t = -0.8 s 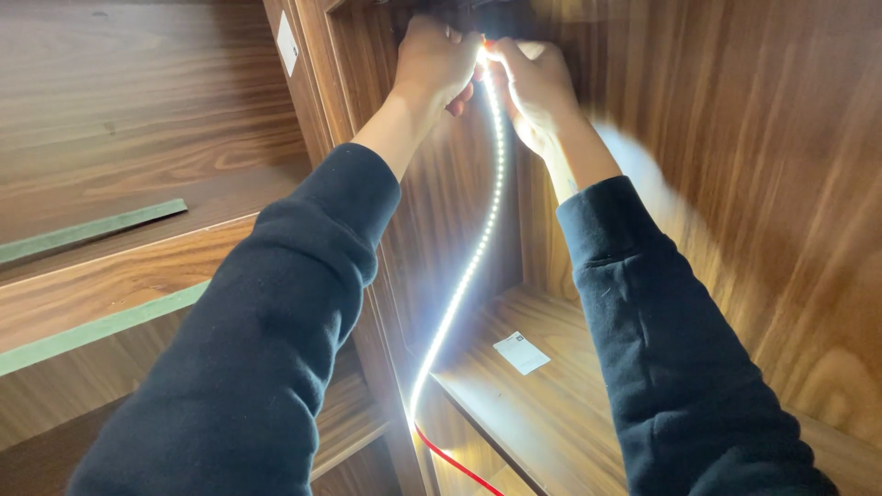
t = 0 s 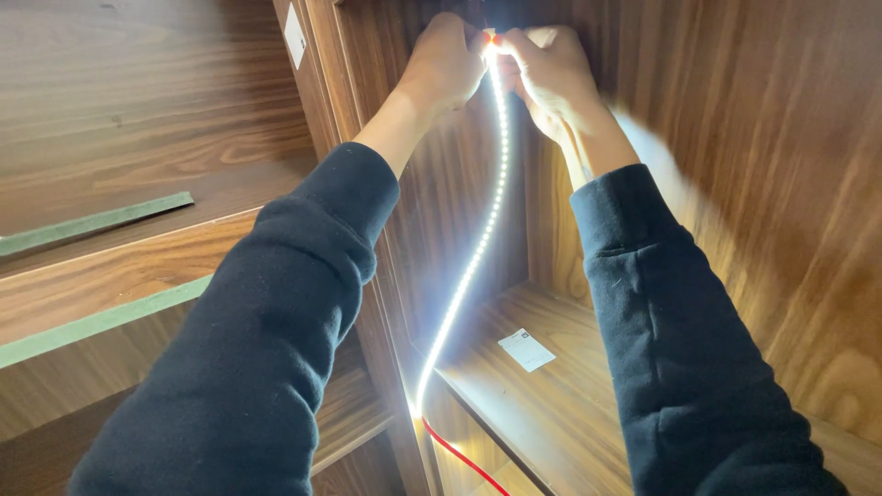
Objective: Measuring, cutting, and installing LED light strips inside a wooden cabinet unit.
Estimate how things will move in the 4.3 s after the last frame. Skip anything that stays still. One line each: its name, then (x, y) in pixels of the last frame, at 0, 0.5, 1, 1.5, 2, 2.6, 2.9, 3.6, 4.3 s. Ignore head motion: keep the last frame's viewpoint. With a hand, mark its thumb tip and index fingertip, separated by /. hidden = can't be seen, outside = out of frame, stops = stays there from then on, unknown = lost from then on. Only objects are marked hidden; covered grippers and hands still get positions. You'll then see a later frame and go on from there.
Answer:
lit LED strip with red backing: (485, 237) (470, 227) (476, 228) (483, 232) (453, 242) (483, 243) (458, 236) (453, 236) (478, 232)
left hand: (481, 33)/(473, 51) (470, 34)/(473, 61) (478, 32)/(469, 62) (447, 36)/(450, 53) (403, 3)/outside (390, 28)/outside (390, 31)/outside (383, 28)/outside (385, 28)/outside
right hand: (493, 39)/(517, 65) (482, 39)/(479, 46) (487, 34)/(479, 43) (481, 44)/(478, 49) (455, 42)/(476, 24) (470, 9)/(464, 16) (467, 11)/(463, 17) (467, 15)/(469, 14) (467, 1)/(466, 0)

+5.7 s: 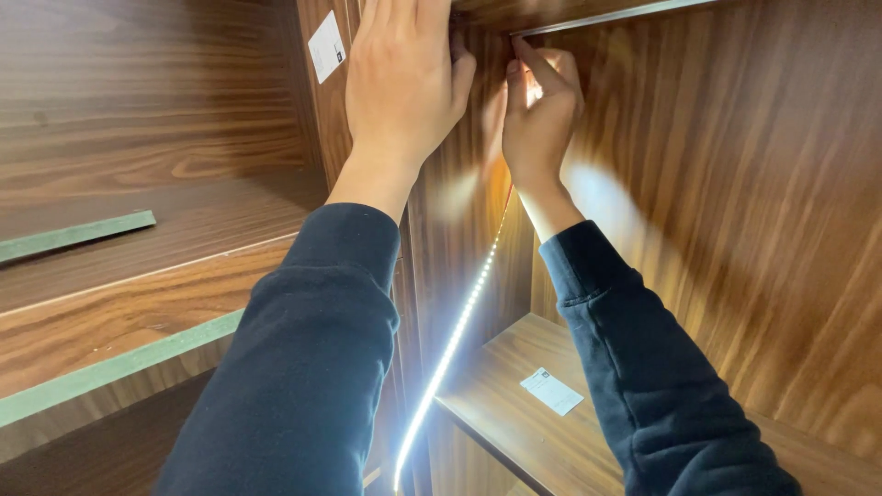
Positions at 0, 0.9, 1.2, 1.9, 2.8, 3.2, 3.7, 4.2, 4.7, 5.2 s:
lit LED strip with red backing: (485, 273) (499, 282) (525, 282) (516, 264) (545, 264) (549, 267) (582, 282) (520, 288) (500, 300) (541, 349)
left hand: (443, 47)/outside (521, 104)/(543, 75) (484, 107)/(530, 55) (510, 98)/(506, 60) (490, 97)/(512, 45) (484, 99)/(508, 56) (477, 116)/(503, 69) (477, 110)/(516, 62) (488, 109)/(488, 102) unknown
right hand: (521, 66)/(518, 39) (524, 71)/(521, 75) (542, 70)/(525, 78) (540, 48)/(531, 75) (543, 38)/(531, 56) (542, 38)/(550, 55) (542, 67)/(538, 92) (526, 93)/(529, 114) (514, 93)/(524, 110) (514, 248)/(551, 256)

